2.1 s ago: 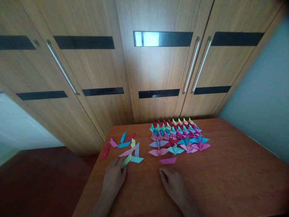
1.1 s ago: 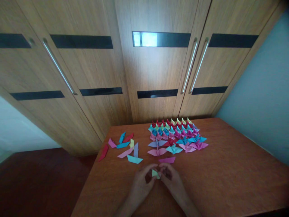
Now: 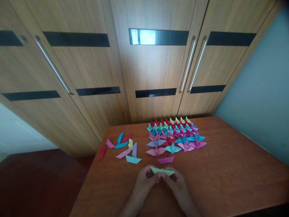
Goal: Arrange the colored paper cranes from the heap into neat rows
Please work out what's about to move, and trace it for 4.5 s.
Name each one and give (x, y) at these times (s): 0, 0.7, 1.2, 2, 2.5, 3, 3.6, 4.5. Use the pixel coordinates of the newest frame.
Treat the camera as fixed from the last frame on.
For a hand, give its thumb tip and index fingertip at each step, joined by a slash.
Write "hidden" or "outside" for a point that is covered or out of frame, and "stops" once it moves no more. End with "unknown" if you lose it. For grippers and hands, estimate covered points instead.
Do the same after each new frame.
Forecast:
light green folded paper: (163, 172) (182, 163) (183, 160) stops
light turquoise folded paper: (133, 160) (133, 160) (133, 160) (133, 160) (135, 160) (135, 166) (155, 170) (161, 170)
left hand: (161, 173)/(160, 175) (168, 169)/(170, 171) (179, 186)/(175, 168) (163, 178)/(166, 165) (130, 162)/(133, 156) (131, 169)/(134, 167) (155, 170)/(155, 172) (157, 169)/(157, 172)
right hand: (163, 173)/(162, 176) (187, 163)/(186, 169) (187, 159)/(190, 161) (188, 159)/(191, 160) (160, 173)/(159, 176) (156, 177)/(154, 181) (158, 172)/(156, 174) (164, 169)/(164, 175)

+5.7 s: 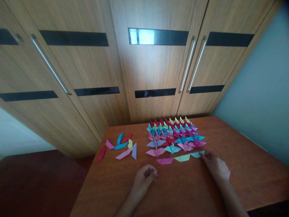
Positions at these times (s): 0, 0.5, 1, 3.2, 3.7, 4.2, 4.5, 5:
light pink folded paper: (124, 154) (124, 154) (125, 153) hidden (213, 151) stops
left hand: (157, 171)/(156, 175) (142, 164)/(143, 162) (121, 157)/(122, 152) (152, 172)/(152, 178) (152, 174)/(153, 180) (152, 174)/(153, 179) (148, 169)/(150, 171) (131, 149)/(128, 151)
right hand: (201, 154)/(205, 158) (189, 159)/(189, 160) (169, 170)/(169, 175) unknown

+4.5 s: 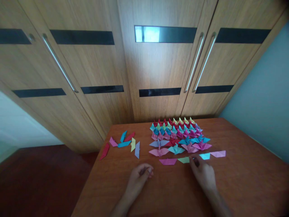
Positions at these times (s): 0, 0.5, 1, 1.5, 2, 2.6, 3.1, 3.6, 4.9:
yellow folded paper: (133, 144) (133, 144) (133, 143) (140, 145) (161, 175) (170, 175) (174, 176) (172, 176) (181, 166)
left hand: (151, 168)/(152, 171) (134, 147)/(131, 149) (132, 149)/(130, 148) (136, 153)/(136, 148) (159, 177)/(158, 176) (166, 183)/(169, 171) (163, 184)/(171, 178) (165, 185)/(170, 176) (192, 198)/(188, 179)
right hand: (192, 159)/(191, 159) (169, 175)/(167, 177) (169, 174)/(167, 177) (168, 173)/(166, 176) (165, 172)/(165, 175) (190, 170)/(188, 169) (197, 168)/(195, 167) stops

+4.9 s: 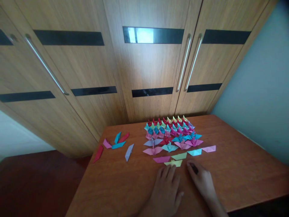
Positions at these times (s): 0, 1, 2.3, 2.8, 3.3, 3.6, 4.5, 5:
lavender folded paper: (129, 153) (131, 150) (178, 170) (197, 164) (191, 161) stops
red folded paper: (98, 154) (98, 154) (98, 154) (98, 154) (98, 154) (98, 154) (100, 150) (117, 155)
magenta folded paper: (107, 144) (107, 144) (107, 144) (107, 144) (107, 144) (107, 144) (107, 144) (123, 149)
blue folded paper: (118, 145) (118, 145) (118, 145) (118, 145) (118, 145) (118, 145) (118, 145) (130, 147)
left hand: (184, 194)/(181, 176) (127, 155)/(129, 154) (159, 178)/(158, 181) (157, 176)/(158, 179) (156, 176)/(158, 178) (156, 177)/(158, 179) (102, 149)/(101, 145) (119, 154)/(121, 148)
right hand: (190, 165)/(187, 164) (154, 177)/(150, 179) (182, 169)/(182, 167) (200, 164)/(204, 162) (195, 161)/(198, 158) (195, 160)/(198, 157) (151, 181)/(147, 185) (152, 181)/(147, 184)

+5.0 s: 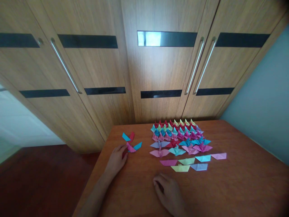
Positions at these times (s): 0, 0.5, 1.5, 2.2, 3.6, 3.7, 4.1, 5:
red folded paper: (124, 154) (121, 158) (165, 170) (202, 167) (217, 164) stops
left hand: (126, 153)/(128, 147) (118, 160)/(120, 155) (165, 172)/(163, 171) (164, 173)/(163, 177) (164, 174)/(164, 178) (163, 173)/(164, 177) (134, 153)/(135, 151) (126, 154)/(127, 150)
right hand: (158, 183)/(154, 186) (158, 183)/(154, 186) (165, 172)/(164, 173) (204, 169)/(201, 167) (219, 163)/(221, 163) (210, 165)/(210, 161) (164, 179)/(159, 175) (160, 182)/(155, 180)

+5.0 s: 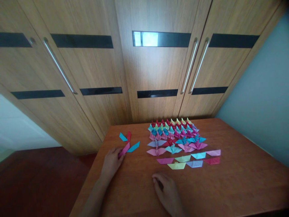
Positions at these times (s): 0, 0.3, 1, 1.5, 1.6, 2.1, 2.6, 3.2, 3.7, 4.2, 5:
magenta folded paper: (125, 149) (123, 152) (156, 171) (168, 178) (170, 179) (171, 175) stops
blue folded paper: (134, 148) (134, 148) (134, 148) (134, 148) (134, 148) (134, 148) (134, 148) (134, 148) (134, 148) (134, 148) (139, 163)
left hand: (123, 153)/(124, 150) (121, 153)/(123, 151) (154, 172)/(155, 175) (162, 179)/(168, 179) (162, 182)/(168, 176) (177, 202)/(174, 182) (177, 201)/(174, 181) (181, 206)/(179, 182) (177, 204)/(177, 182) (132, 149)/(131, 145) (139, 162)/(140, 159)
right hand: (156, 180)/(151, 178) (157, 179)/(151, 178) (161, 173)/(159, 168) (175, 176)/(173, 171) (176, 177)/(174, 172) (187, 173)/(186, 171) (188, 174)/(185, 172) (187, 174)/(184, 172) (188, 174)/(184, 172) (165, 179)/(160, 179) (148, 176)/(147, 172)

